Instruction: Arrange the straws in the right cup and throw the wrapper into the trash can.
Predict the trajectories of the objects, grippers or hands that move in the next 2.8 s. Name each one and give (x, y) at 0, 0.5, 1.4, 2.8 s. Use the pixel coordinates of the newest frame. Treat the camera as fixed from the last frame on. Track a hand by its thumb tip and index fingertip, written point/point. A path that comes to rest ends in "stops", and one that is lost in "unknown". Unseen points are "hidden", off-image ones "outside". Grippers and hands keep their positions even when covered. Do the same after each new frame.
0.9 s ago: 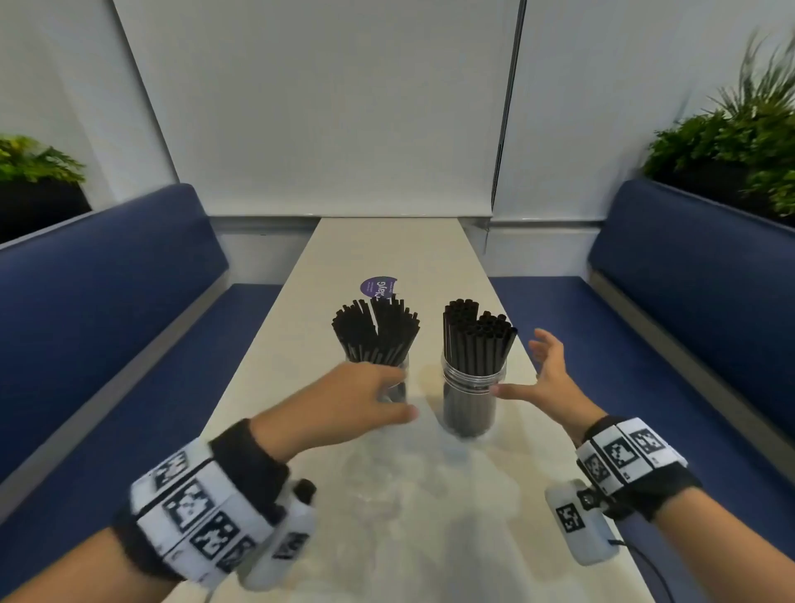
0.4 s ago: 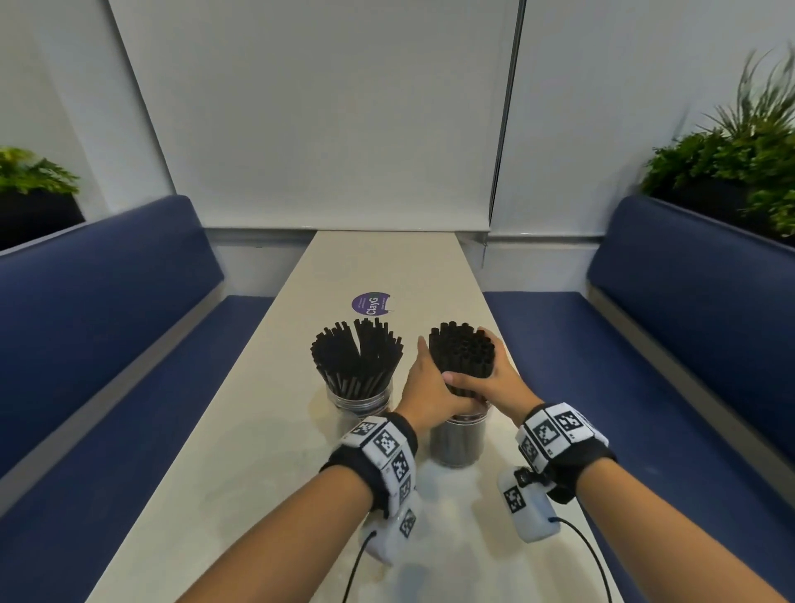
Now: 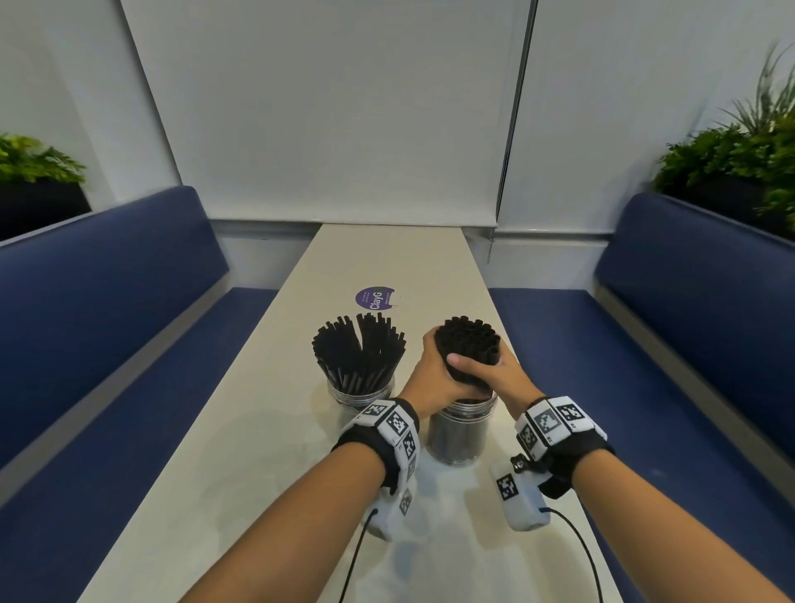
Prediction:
clear plastic wrapper: (295, 575) (295, 575) (295, 575) outside
left hand: (490, 395)/(450, 327) (502, 356)/(430, 264) (304, 548)/(294, 467) outside/(161, 519)
right hand: (449, 359)/(463, 333) (473, 321)/(519, 269) (358, 526)/(349, 495) (145, 567)/(160, 522)

